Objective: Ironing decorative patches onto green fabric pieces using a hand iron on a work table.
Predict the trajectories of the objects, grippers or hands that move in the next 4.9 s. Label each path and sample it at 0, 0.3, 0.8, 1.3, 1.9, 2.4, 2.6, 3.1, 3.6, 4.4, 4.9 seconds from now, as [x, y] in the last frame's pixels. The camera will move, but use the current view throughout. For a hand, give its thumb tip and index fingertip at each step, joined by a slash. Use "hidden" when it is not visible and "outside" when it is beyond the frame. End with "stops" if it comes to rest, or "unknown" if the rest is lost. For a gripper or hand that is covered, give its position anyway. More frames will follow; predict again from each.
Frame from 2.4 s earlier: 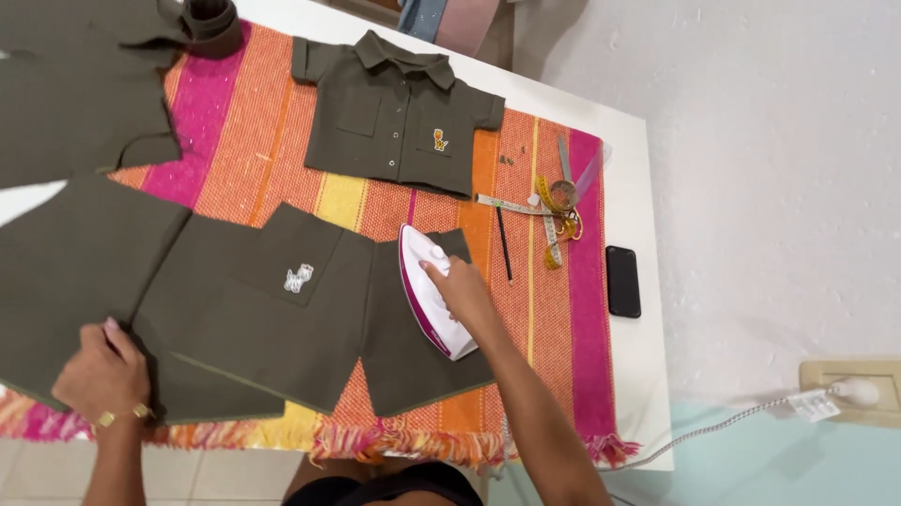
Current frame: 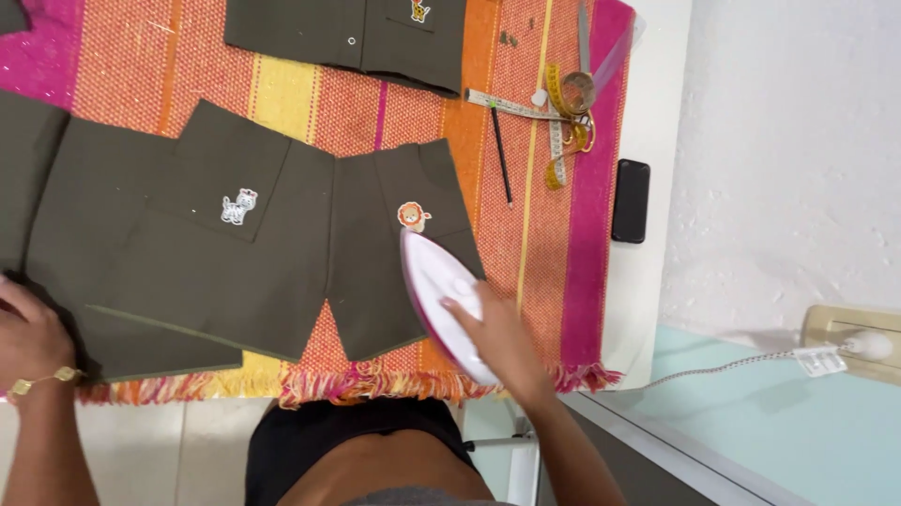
white and magenta clothes iron: [446, 306] [370, 247] [363, 225] [369, 272] [487, 278] [428, 238] stops
right hand: [447, 299]/[468, 287] [366, 228]/[385, 236] [360, 207]/[378, 216] [365, 263]/[387, 261] [486, 273]/[500, 272] [429, 219]/[445, 224] stops

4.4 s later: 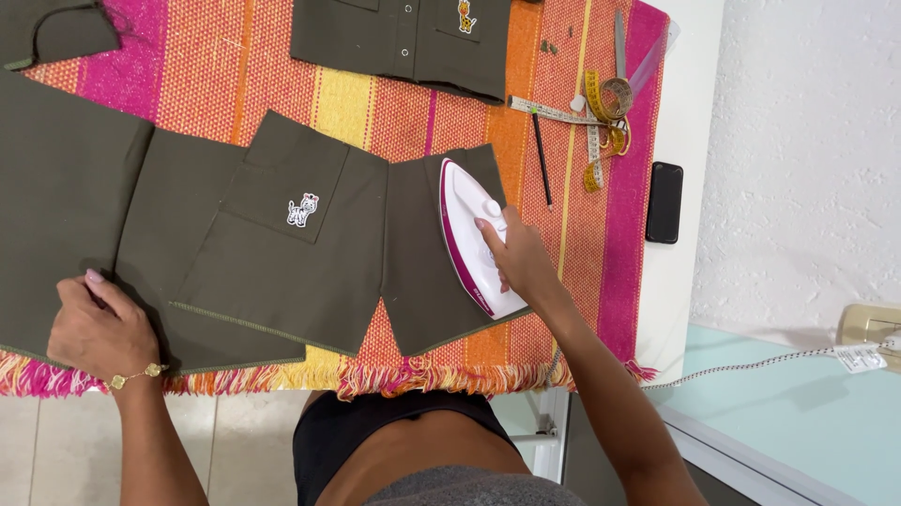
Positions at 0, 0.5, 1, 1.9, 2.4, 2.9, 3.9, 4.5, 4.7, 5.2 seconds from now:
white and magenta clothes iron: [477, 240] [478, 240] [509, 302] [489, 336] [367, 303] [296, 225] [287, 230] [276, 241] [278, 236] [276, 228]
left hand: [85, 274]/[93, 293] [87, 273]/[94, 291] [88, 270]/[96, 294] [269, 203]/[275, 189] [291, 219]/[296, 200] [210, 173]/[206, 134] [132, 150]/[156, 153] [175, 164]/[158, 156] [208, 186]/[162, 153] [229, 199]/[239, 175]
right hand: [479, 224]/[491, 222] [479, 223]/[490, 222] [514, 290]/[524, 286] [507, 337]/[506, 340] [373, 301]/[387, 307] [298, 205]/[323, 223] [278, 191]/[302, 208] [269, 219]/[285, 238] [271, 215]/[293, 231] [268, 207]/[285, 228]

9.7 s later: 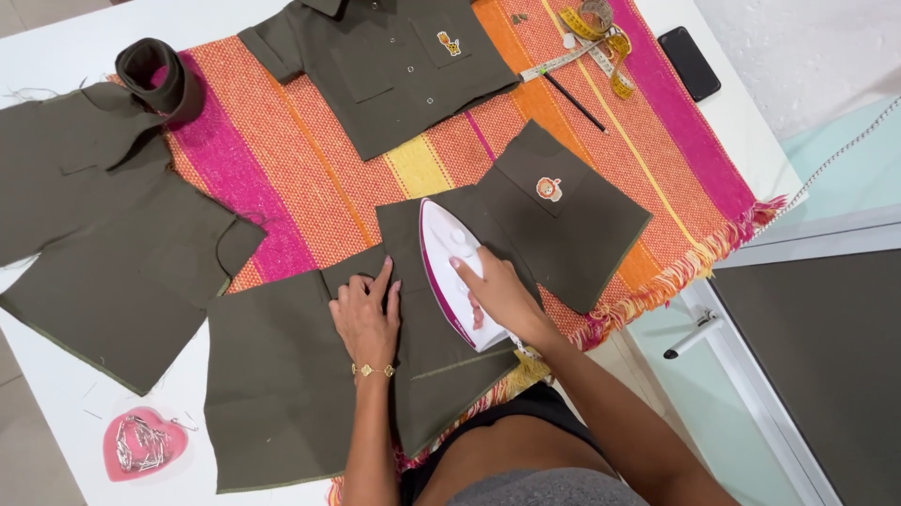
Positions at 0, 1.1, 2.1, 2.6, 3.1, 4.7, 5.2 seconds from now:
white and magenta clothes iron: [462, 275] [458, 268] [472, 287] [492, 274] [455, 265] [441, 272] [451, 270]
right hand: [454, 260]/[465, 273] [452, 254]/[462, 269] [472, 277]/[479, 285] [493, 264]/[499, 275] [451, 251]/[459, 264] stops

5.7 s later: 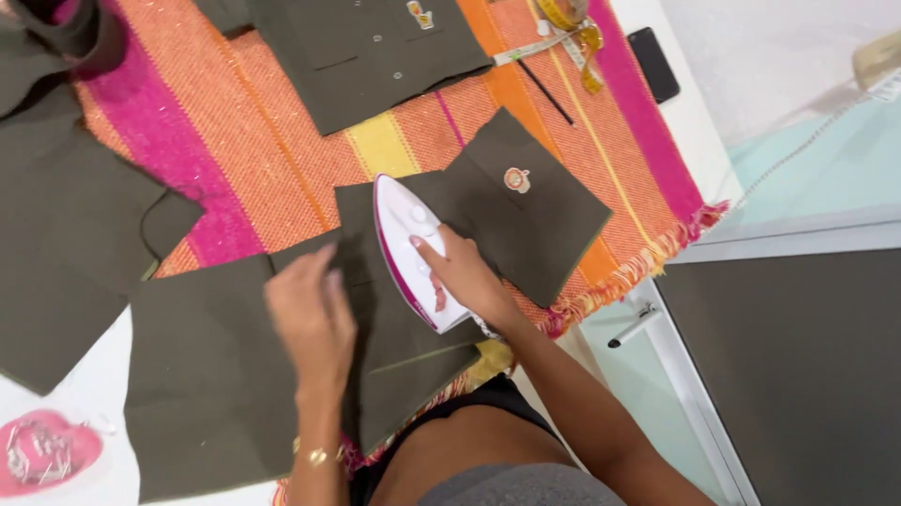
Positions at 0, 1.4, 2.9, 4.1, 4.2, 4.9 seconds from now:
left hand: [331, 280]/[324, 255] [354, 285]/[349, 259] [281, 152]/[273, 157] [289, 168]/[279, 162] [286, 163]/[278, 163] [328, 185]/[319, 183]

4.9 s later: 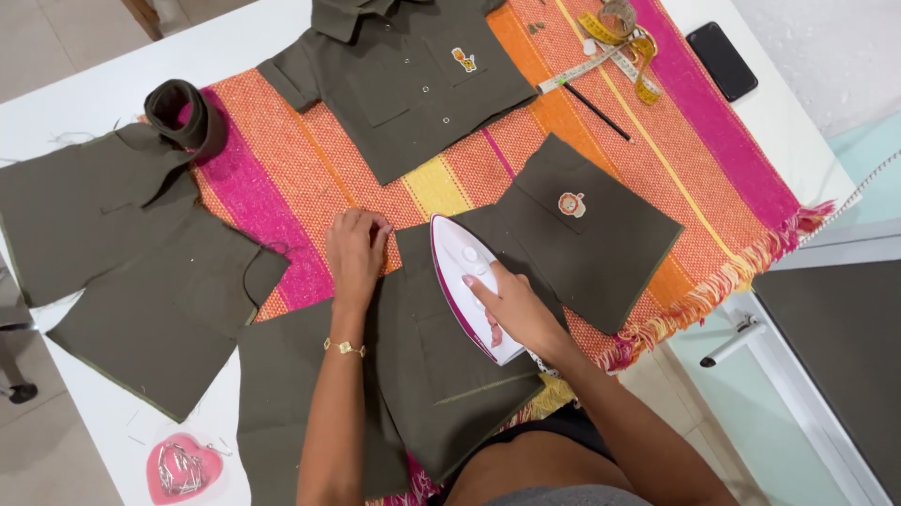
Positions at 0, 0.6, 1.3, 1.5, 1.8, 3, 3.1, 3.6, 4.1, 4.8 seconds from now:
white and magenta clothes iron: [474, 291] [473, 291] [480, 305] [471, 304] [465, 345] [492, 293] [483, 297] [472, 372] [481, 377] [472, 381]
left hand: [391, 228]/[383, 227] [386, 254]/[387, 235] [411, 282]/[406, 259] [387, 285]/[384, 260] [331, 336]/[319, 306] [426, 374]/[418, 357] [435, 373]/[426, 354] [392, 425]/[387, 411] [373, 439]/[375, 428] [372, 436]/[375, 425]
right hand: [471, 282]/[480, 295] [469, 278]/[480, 293] [474, 294]/[487, 309] [475, 302]/[482, 301] [473, 361]/[484, 339] [488, 290]/[499, 296] [481, 291]/[492, 300] [482, 397]/[490, 367] [485, 406]/[491, 369] [481, 405]/[486, 372]

